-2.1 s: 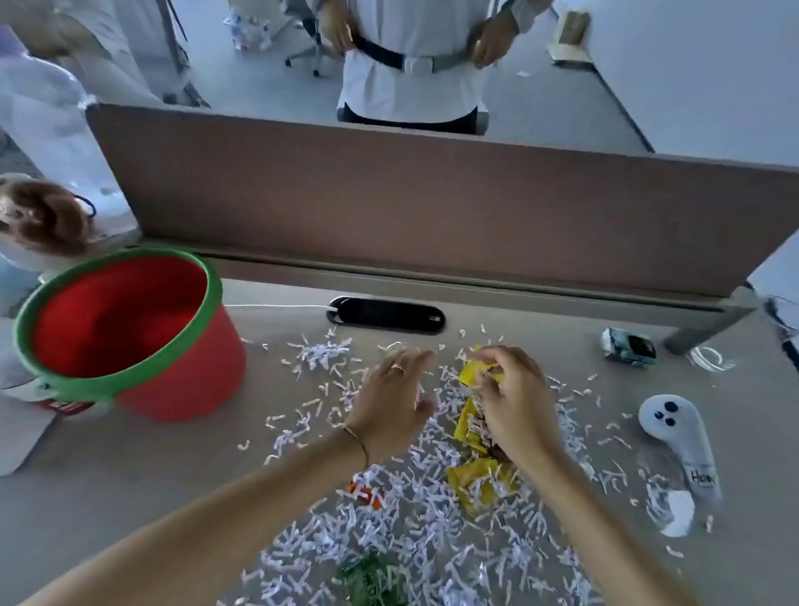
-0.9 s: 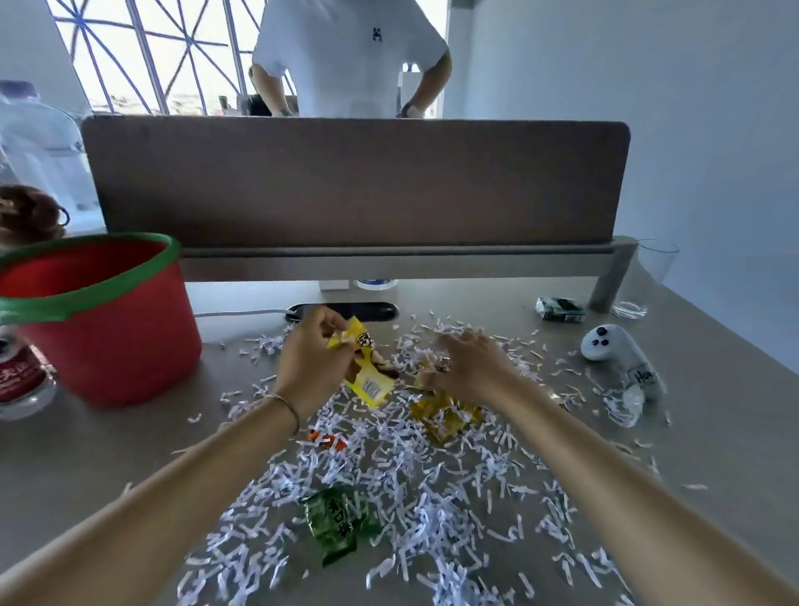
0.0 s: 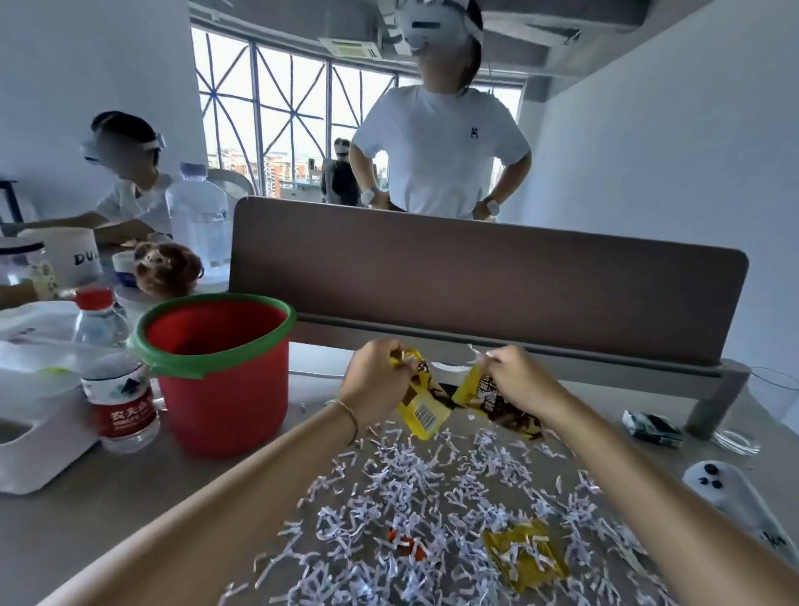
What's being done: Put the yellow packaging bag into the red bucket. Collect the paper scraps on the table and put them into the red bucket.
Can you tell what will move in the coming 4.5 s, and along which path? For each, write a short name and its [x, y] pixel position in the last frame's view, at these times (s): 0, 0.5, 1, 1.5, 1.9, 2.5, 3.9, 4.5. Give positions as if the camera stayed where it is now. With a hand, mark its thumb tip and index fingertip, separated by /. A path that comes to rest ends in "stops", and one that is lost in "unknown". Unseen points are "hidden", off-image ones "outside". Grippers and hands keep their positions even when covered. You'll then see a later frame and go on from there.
yellow wrapper with barcode: [422, 397] [316, 316] [214, 301] hidden hidden hidden hidden hidden
yellow and brown snack wrapper: [497, 400] [413, 319] [343, 295] [260, 288] [222, 308] hidden hidden hidden
white shredded paper scraps: [449, 519] [449, 519] [449, 519] [449, 519] [449, 519] [449, 519] [449, 519] [446, 493]
left hand: [409, 357]/[410, 369] [302, 286]/[304, 291] [197, 281]/[204, 273] [190, 313]/[190, 317] [148, 306]/[184, 314] [187, 310]/[203, 306] [459, 485]/[449, 459] [432, 462]/[402, 485]
right hand: [475, 355]/[496, 377] [393, 282]/[405, 297] [331, 262]/[340, 284] [262, 253]/[268, 277] [229, 262]/[237, 282] [234, 315]/[228, 298] [490, 457]/[482, 427] [446, 487]/[451, 457]

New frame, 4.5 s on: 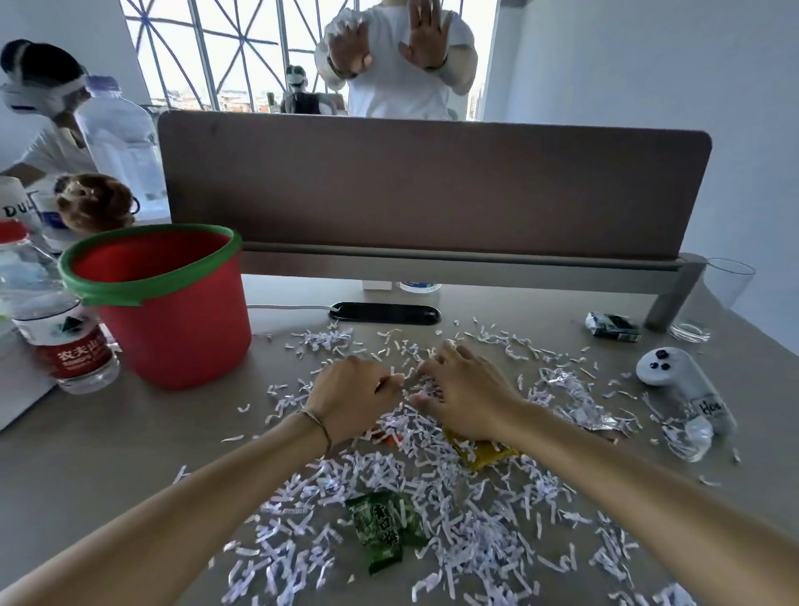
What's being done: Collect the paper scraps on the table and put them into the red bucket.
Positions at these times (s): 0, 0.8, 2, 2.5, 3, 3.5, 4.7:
white shredded paper scraps: [409, 397] [391, 347] [192, 210] [206, 228] [162, 235] [293, 409] [293, 409]
left hand: [398, 373]/[370, 397] [375, 323]/[350, 352] [190, 169]/[163, 207] [153, 195]/[167, 201] [97, 206]/[117, 206] [83, 228]/[101, 234] [495, 448]/[480, 384]
right hand: [411, 394]/[418, 368] [411, 338]/[428, 360] [235, 198]/[256, 220] [211, 204]/[232, 223] [164, 216]/[182, 240] [138, 239]/[141, 248] [501, 345]/[484, 347]

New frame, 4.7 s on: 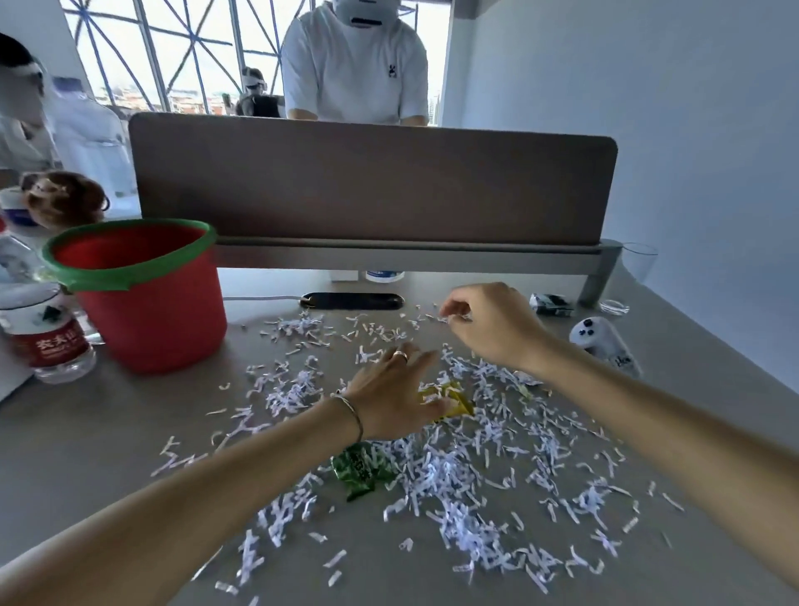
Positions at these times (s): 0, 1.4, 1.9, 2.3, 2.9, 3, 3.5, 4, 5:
plain yellow packet: [449, 401] [446, 351] [369, 262] [240, 187] [154, 216] [151, 223] hidden hidden hidden
white shredded paper scraps: [443, 456] [467, 378] [399, 291] [269, 222] [207, 210] [198, 206] [144, 218] [265, 360] [265, 360]
left hand: [452, 400]/[439, 352] [451, 352]/[430, 366] [368, 266]/[357, 280] [251, 193]/[232, 212] [165, 224]/[149, 233] [168, 234]/[154, 236] [114, 242]/[98, 245] [96, 245]/[94, 237] [331, 401]/[327, 353]
right hand: [453, 314]/[440, 317] [486, 366]/[499, 378] [411, 255]/[432, 285] [279, 194]/[304, 230] [190, 179]/[217, 212] [179, 176]/[208, 208] [121, 190]/[154, 210] [98, 237]/[108, 227] [357, 349]/[352, 326]

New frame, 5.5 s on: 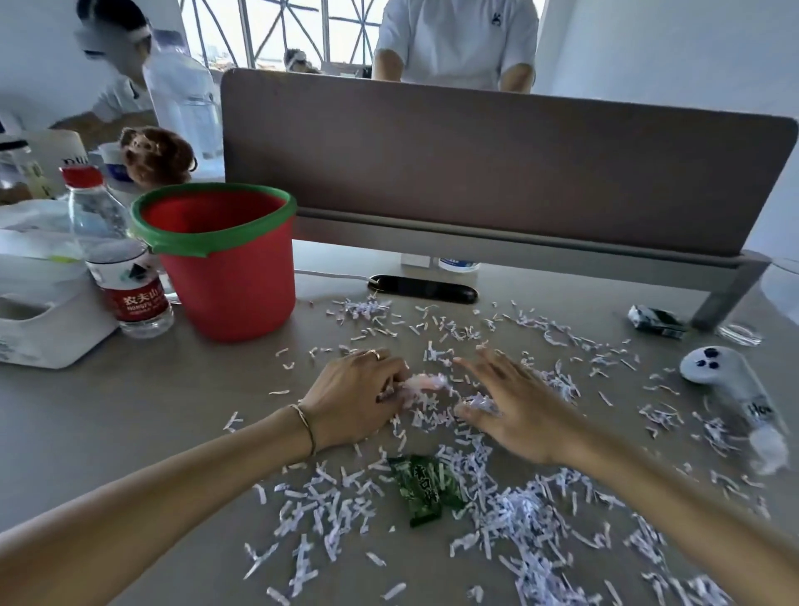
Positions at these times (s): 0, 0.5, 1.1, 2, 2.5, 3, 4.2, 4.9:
small orange wrapper: [422, 384] [390, 356] [380, 356] [260, 157] hidden hidden hidden hidden
white shredded paper scraps: [443, 402] [404, 391] [397, 381] [305, 173] [239, 164] [238, 202] [405, 407] [503, 358]
left hand: [412, 388]/[399, 384] [373, 355]/[353, 366] [364, 348]/[345, 364] [244, 147]/[227, 169] [217, 197]/[224, 214] [198, 210]/[203, 216] [365, 301]/[365, 275] [487, 355]/[478, 306]
right hand: [457, 407]/[459, 351] [405, 396]/[413, 342] [412, 372]/[433, 393] [303, 149]/[325, 179] [235, 138]/[262, 165] [232, 179]/[239, 197] [421, 279]/[414, 266] [532, 332]/[519, 313]

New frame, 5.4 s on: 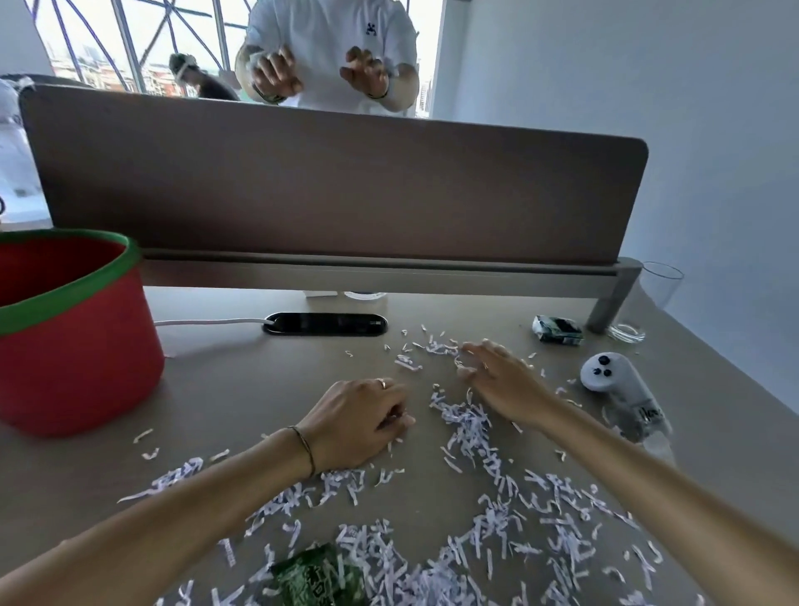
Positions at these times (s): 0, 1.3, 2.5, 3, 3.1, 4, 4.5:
white shredded paper scraps: [449, 412] [401, 405] [72, 209] [12, 252] [8, 185] [216, 479] [216, 479]
left hand: [414, 414]/[393, 413] [389, 405]/[353, 427] [66, 202]/[5, 238] [8, 229]/[45, 236] [5, 247]/[39, 244] outside [213, 284]/[213, 277]
right hand: [460, 368]/[462, 349] [416, 404]/[443, 424] [81, 176]/[126, 213] [26, 151]/[78, 189] [10, 148]/[71, 187] outside [290, 270]/[271, 256]

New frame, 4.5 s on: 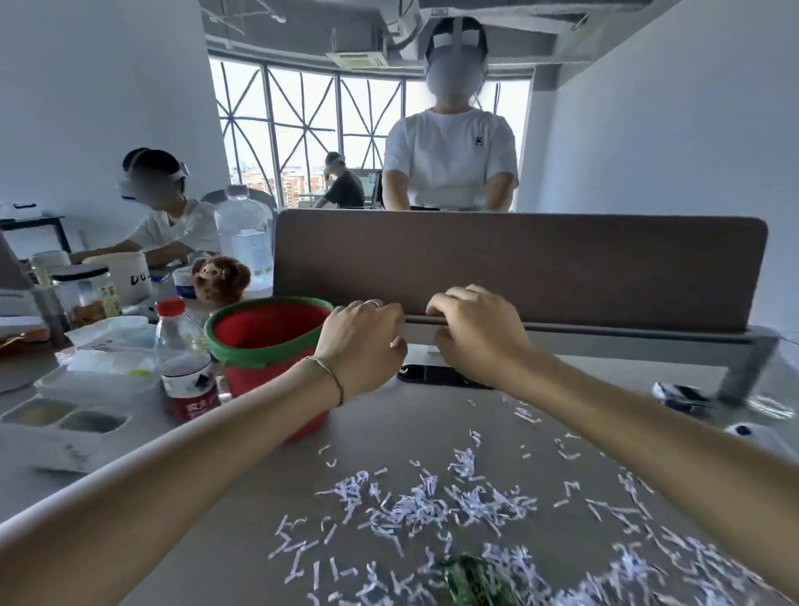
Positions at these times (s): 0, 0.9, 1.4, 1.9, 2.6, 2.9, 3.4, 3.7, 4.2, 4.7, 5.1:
white shredded paper scraps: [462, 525] [462, 525] [657, 483] [541, 460] [498, 453] [592, 441] [646, 488] [616, 513] [611, 526] [547, 472] [470, 351]
clear plastic wrapper: hidden hidden outside [641, 435] hidden hidden hidden [639, 518] [638, 549] [568, 460] [478, 344]
left hand: [399, 335]/[396, 331] [611, 439]/[584, 402] [620, 462]/[608, 436] [506, 418]/[485, 389] [493, 422]/[478, 397] [567, 434]/[554, 405] [605, 495]/[571, 496] [585, 492]/[545, 500] [580, 490]/[536, 503] [533, 442]/[502, 469] [456, 341]/[423, 362]
right hand: [450, 327]/[435, 317] [749, 471]/[726, 448] [666, 477]/[656, 437] [551, 445]/[539, 413] [511, 433]/[506, 400] [616, 456]/[596, 424] [646, 470]/[635, 430] [612, 530]/[594, 478] [609, 548]/[633, 543] [558, 441]/[593, 470] [472, 330]/[506, 355]

